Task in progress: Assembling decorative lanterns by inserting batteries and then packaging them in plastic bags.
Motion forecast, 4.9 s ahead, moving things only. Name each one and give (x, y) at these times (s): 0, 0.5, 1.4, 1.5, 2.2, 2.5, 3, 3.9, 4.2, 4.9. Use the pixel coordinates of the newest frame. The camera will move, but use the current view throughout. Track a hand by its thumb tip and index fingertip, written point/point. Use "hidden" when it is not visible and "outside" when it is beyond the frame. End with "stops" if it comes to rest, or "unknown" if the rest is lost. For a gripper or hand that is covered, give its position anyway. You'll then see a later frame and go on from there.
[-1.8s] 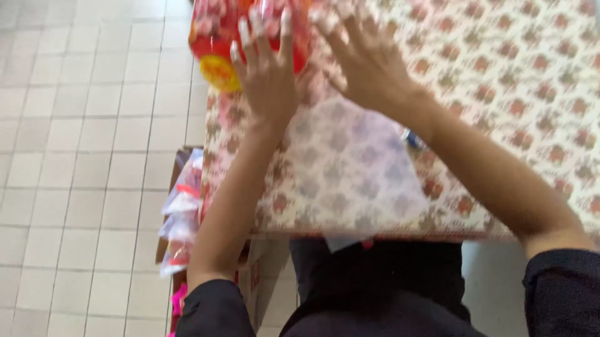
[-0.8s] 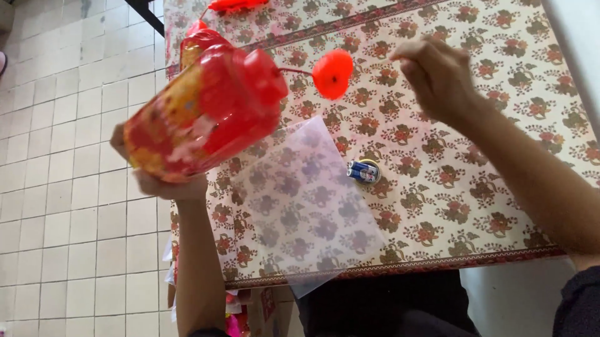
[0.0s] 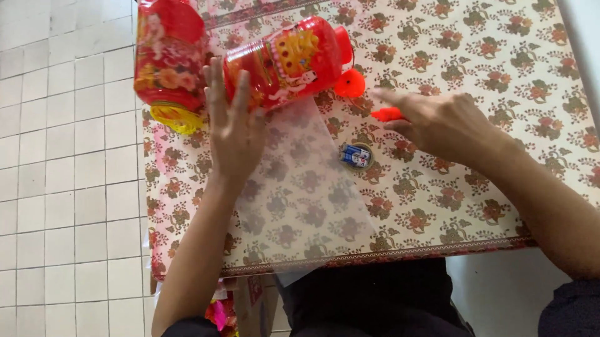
red lantern with yellow tassel: (284, 66) (297, 53) stops
red lantern with yellow tassel: (171, 54) (178, 50) (203, 64) stops
orange plastic lantern handle: (389, 114) (390, 119) (365, 163) (364, 163) (362, 153) (360, 152) (360, 144) stops
left hand: (253, 98)/(240, 75) (178, 86)/(139, 67) (356, 170)/(348, 147) (357, 171)/(348, 147) (346, 157)/(341, 142) (343, 157)/(336, 137) (340, 154)/(331, 134) (344, 157)/(336, 140) stops
right hand: (385, 126)/(372, 93) (396, 125)/(385, 116) (358, 168)/(357, 157) (359, 168)/(359, 157) (361, 164)/(364, 145) (363, 159)/(360, 144) (369, 148)/(364, 136) (362, 147)/(359, 136) (364, 154)/(358, 146) (361, 158)/(354, 131)

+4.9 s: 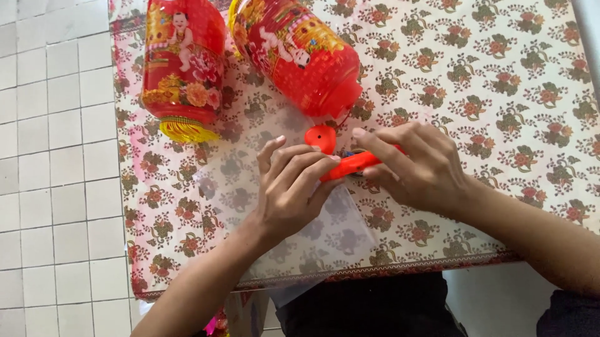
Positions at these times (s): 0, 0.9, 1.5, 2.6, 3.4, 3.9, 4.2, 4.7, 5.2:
orange plastic lantern handle: (362, 161) (347, 195) (318, 173) (325, 176) (333, 173) (345, 185) stops
blue AA battery: (357, 169) (357, 169) (355, 164) (373, 149) (374, 168) (378, 184) (374, 182) (368, 190) (372, 196)
blue AA battery: hidden (357, 161) (364, 163) (381, 146) (388, 154) (418, 184) (408, 204) (412, 203) (400, 205)
left hand: (346, 177)/(338, 158) (339, 209)/(349, 180) (323, 184)/(329, 153) (336, 184)/(338, 157) (340, 184)/(343, 155) (352, 193)/(359, 165) (352, 193)/(357, 165) (357, 198)/(361, 169) (360, 196)/(365, 166)
right hand: (364, 174)/(356, 143) (351, 216)/(359, 193) (346, 172)/(346, 159) (371, 162)/(372, 147) (381, 162)/(357, 149) (378, 188)/(394, 176) (354, 194)/(383, 183) (350, 205)/(374, 200) (351, 211)/(356, 184)

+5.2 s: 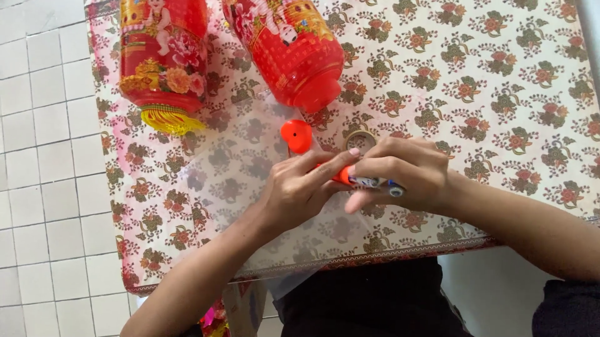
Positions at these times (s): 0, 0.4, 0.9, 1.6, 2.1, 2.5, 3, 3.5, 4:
orange plastic lantern handle: (337, 173) (332, 170) (325, 175) (329, 174) (332, 168) (338, 175) (346, 164) (403, 121) (374, 157)
blue AA battery: (395, 189) (401, 198) (392, 181) (382, 158) (355, 167) (354, 178) (361, 165) (425, 97) (349, 161)
left hand: (353, 182)/(358, 151) (345, 180)/(346, 146) (329, 184)/(341, 150) (336, 183)/(343, 147) (343, 174)/(345, 143) (347, 186)/(346, 154) (354, 197)/(339, 134) (328, 173)/(314, 120) (338, 178)/(335, 150)
right hand: (344, 197)/(349, 169) (366, 188)/(358, 176) (370, 179)/(368, 166) (379, 166)/(388, 141) (367, 175)/(354, 175) (348, 195)/(346, 172) (339, 179)/(339, 148) (422, 116)/(410, 101) (364, 171)/(354, 151)

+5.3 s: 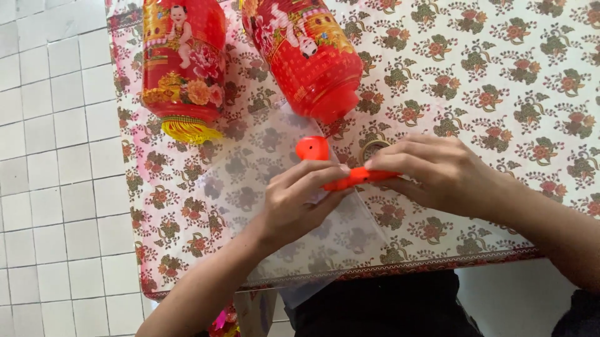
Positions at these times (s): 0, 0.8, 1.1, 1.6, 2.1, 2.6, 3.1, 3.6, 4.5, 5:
orange plastic lantern handle: (373, 174) (384, 167) (377, 156) (369, 155) (361, 159) (373, 180) (369, 182) (371, 183) (377, 168) (375, 173)
left hand: (349, 187)/(346, 175) (350, 185)/(345, 169) (337, 174)/(328, 154) (341, 176)/(327, 159) (344, 174)/(331, 156) (360, 191)/(356, 176) (355, 191)/(355, 179) (354, 190)/(355, 178) (351, 182)/(345, 160) (355, 185)/(349, 162)
right hand: (376, 184)/(372, 170) (408, 149)/(395, 124) (387, 159)/(391, 134) (381, 168)/(381, 146) (369, 175)/(363, 143) (387, 172)/(381, 185) (369, 191)/(356, 169) (378, 183)/(375, 198) (366, 179)/(369, 159) (371, 180)/(380, 169)

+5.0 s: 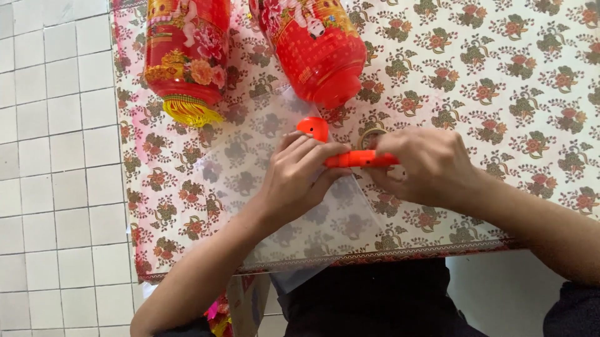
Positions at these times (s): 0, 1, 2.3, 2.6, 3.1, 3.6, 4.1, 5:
orange plastic lantern handle: (373, 158) (369, 164) (380, 179) (380, 170) (336, 127) (373, 155) (354, 155) (327, 120)
blue AA battery: hidden hidden hidden (412, 150) hidden hidden hidden (379, 147)
blue AA battery: hidden hidden (401, 175) (436, 135) (429, 141) (424, 146) hidden hidden
left hand: (354, 169)/(349, 146) (353, 172)/(353, 158) (372, 182)/(347, 186) (369, 180)/(346, 183) (344, 164)/(319, 170) (351, 165)/(352, 137) (322, 150)/(332, 148) (321, 142)/(319, 131)
right hand: (369, 166)/(378, 155) (365, 171)/(361, 154) (390, 187)/(382, 167) (428, 133)/(419, 125) (371, 151)/(365, 145) (396, 136)/(373, 110) (384, 142)/(358, 156) (379, 140)/(388, 128)

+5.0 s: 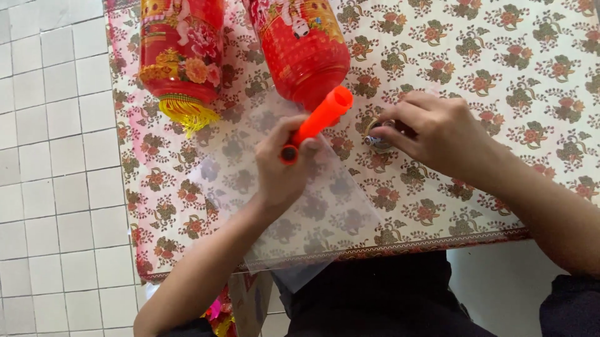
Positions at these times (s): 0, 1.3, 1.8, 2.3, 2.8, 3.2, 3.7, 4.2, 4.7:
orange plastic lantern handle: (323, 114) (361, 141) (360, 154) (363, 155) (364, 155) (363, 156) (365, 151) (369, 150) (368, 162)
left hand: (318, 137)/(316, 126) (330, 157)/(332, 134) (346, 166)/(346, 150) (348, 171)/(341, 135) (347, 165)/(338, 133) (346, 164)/(343, 143) (338, 161)/(338, 134) (342, 158)/(345, 140) (355, 170)/(351, 145)
right hand: (376, 134)/(386, 121) (367, 150)/(360, 129) (378, 159)/(372, 145) (371, 162)/(367, 143) (376, 159)/(371, 142) (380, 158)/(367, 143) (366, 160)/(367, 140) (365, 160)/(366, 142) (384, 151)/(379, 149)

